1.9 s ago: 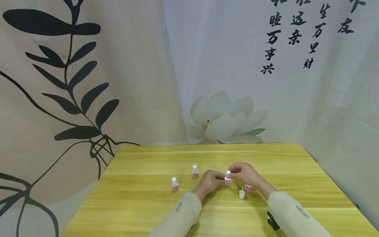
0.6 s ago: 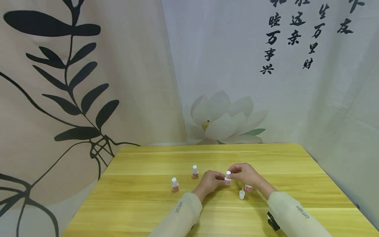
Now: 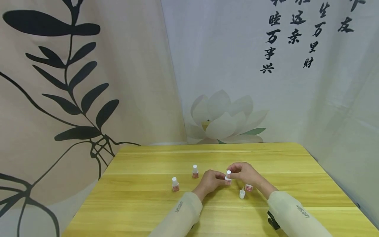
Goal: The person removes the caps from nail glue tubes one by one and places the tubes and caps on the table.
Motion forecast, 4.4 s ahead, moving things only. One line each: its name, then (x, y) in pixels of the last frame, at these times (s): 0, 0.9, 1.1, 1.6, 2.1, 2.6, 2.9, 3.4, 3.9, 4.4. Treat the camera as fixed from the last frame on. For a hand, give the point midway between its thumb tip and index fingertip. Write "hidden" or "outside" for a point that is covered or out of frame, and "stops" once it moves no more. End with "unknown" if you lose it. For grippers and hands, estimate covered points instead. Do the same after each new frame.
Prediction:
white nail glue cap: (229, 173) (229, 171) (230, 170) (232, 167) (234, 166) (235, 165) (235, 166) (237, 165) stops
right hand: (223, 173) (224, 171) (225, 170) (227, 167) (229, 166) (230, 165) (231, 165) (233, 163) stops

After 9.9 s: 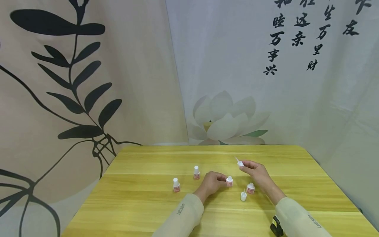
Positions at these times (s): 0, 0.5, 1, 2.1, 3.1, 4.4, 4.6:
white nail glue cap: (240, 164) (240, 163) (240, 164) (241, 164) (241, 170) (241, 178) (242, 178)
right hand: (236, 163) (236, 163) (235, 164) (235, 164) (236, 172) (237, 180) (238, 180)

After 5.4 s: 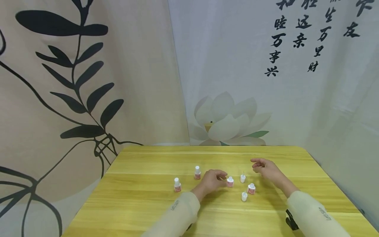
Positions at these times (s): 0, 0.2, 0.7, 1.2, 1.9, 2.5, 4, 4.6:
left hand: (224, 180) (223, 172) (207, 154) (191, 154) (186, 159) (189, 162) (194, 167) (194, 168)
right hand: (248, 164) (246, 154) (232, 143) (212, 151) (201, 166) (196, 172) (194, 175) (193, 175)

